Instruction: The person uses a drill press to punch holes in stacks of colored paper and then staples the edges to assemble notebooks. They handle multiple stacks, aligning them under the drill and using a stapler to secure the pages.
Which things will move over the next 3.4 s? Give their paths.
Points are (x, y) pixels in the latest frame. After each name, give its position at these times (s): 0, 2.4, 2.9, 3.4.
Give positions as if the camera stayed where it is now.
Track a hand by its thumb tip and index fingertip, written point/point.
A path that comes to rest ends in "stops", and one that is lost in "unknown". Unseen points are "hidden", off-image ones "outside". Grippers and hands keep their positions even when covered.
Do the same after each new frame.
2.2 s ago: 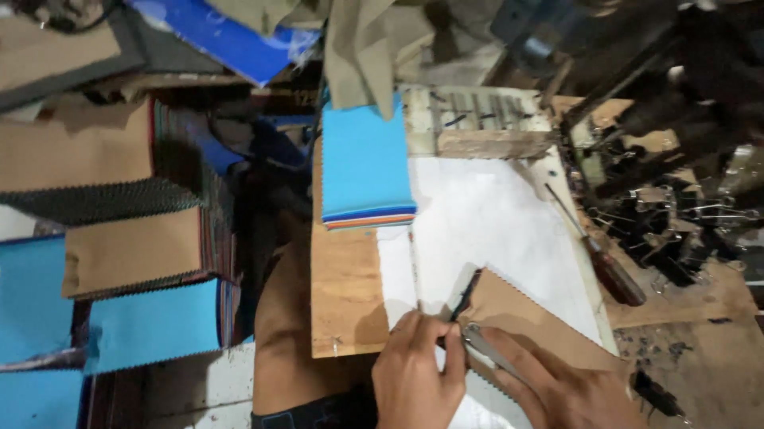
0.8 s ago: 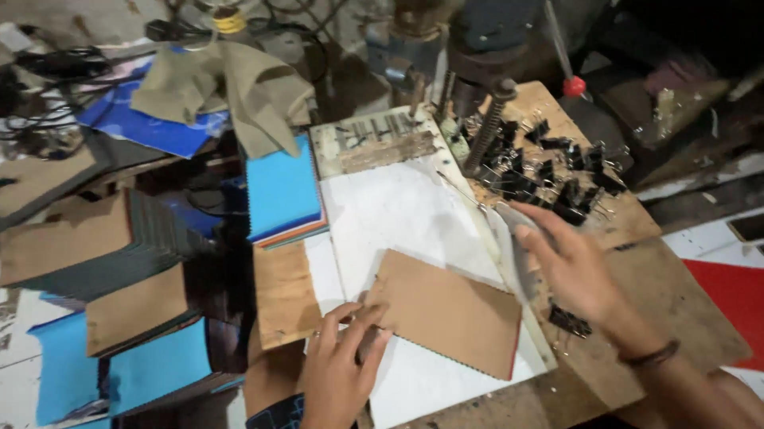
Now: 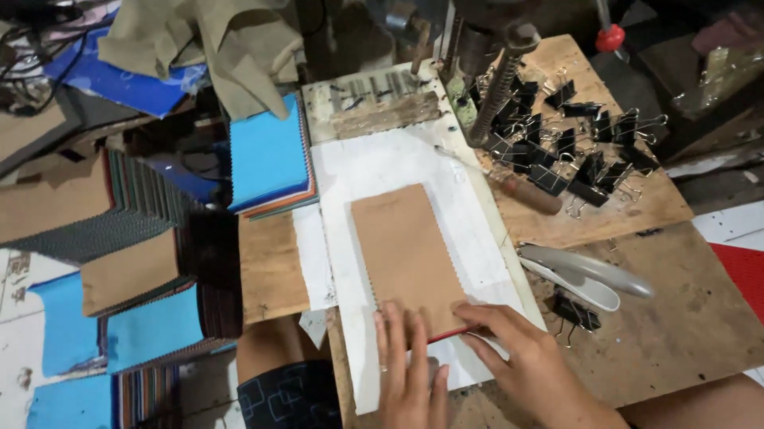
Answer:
tan-topped swatch stack: (406, 262) (380, 257) stops
blue-topped multicolor swatch stack: (153, 330) (153, 330) (156, 326) (118, 320)
left hand: (440, 362)/(415, 313) (123, 354)/(122, 351) (114, 340)/(113, 350) (126, 328)/(115, 305)

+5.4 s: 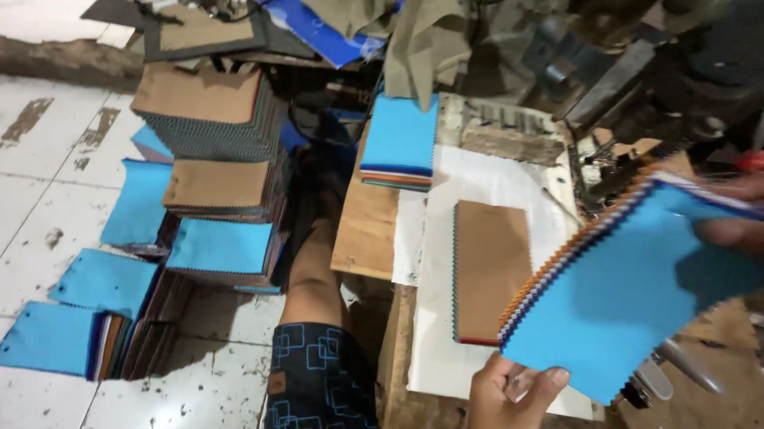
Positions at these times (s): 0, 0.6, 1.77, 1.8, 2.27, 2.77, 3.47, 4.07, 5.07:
blue-topped multicolor swatch stack: (621, 286) (530, 282) (518, 277) (518, 277) (508, 275) (499, 272) (498, 274) (500, 273) (501, 268)
left hand: (562, 367)/(539, 383) (526, 348)/(509, 376) (526, 348)/(518, 341) (526, 350)/(514, 343) (516, 385)/(508, 368) (493, 308)/(462, 280) (518, 208)/(491, 202) (483, 376)/(461, 300) (467, 354)/(449, 305)
right hand: (668, 225)/(662, 222) (523, 213)/(522, 196) (497, 208)/(500, 210) (497, 206)/(501, 209) (524, 206)/(528, 198) (597, 321)/(571, 280) (612, 215)/(555, 211) (601, 325)/(571, 286) (539, 356)/(545, 321)

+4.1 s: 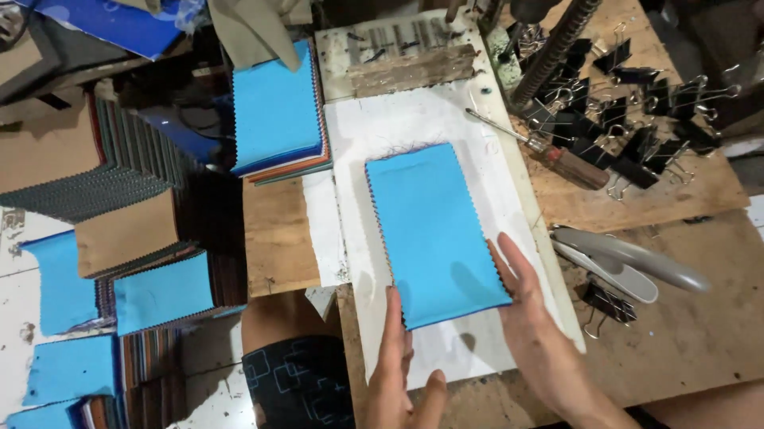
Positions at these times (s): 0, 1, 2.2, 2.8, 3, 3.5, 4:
left hand: (427, 373)/(388, 292) (409, 350)/(375, 303) (414, 349)/(401, 332) (421, 348)/(421, 328) (416, 347)/(419, 335) (407, 338)/(397, 327) (396, 323)/(413, 324)
right hand: (535, 282)/(503, 235) (478, 336)/(470, 299) (466, 313)/(454, 287) (463, 299)/(450, 278) (451, 243)/(442, 226) (442, 328)/(442, 300) (451, 312)/(447, 282)

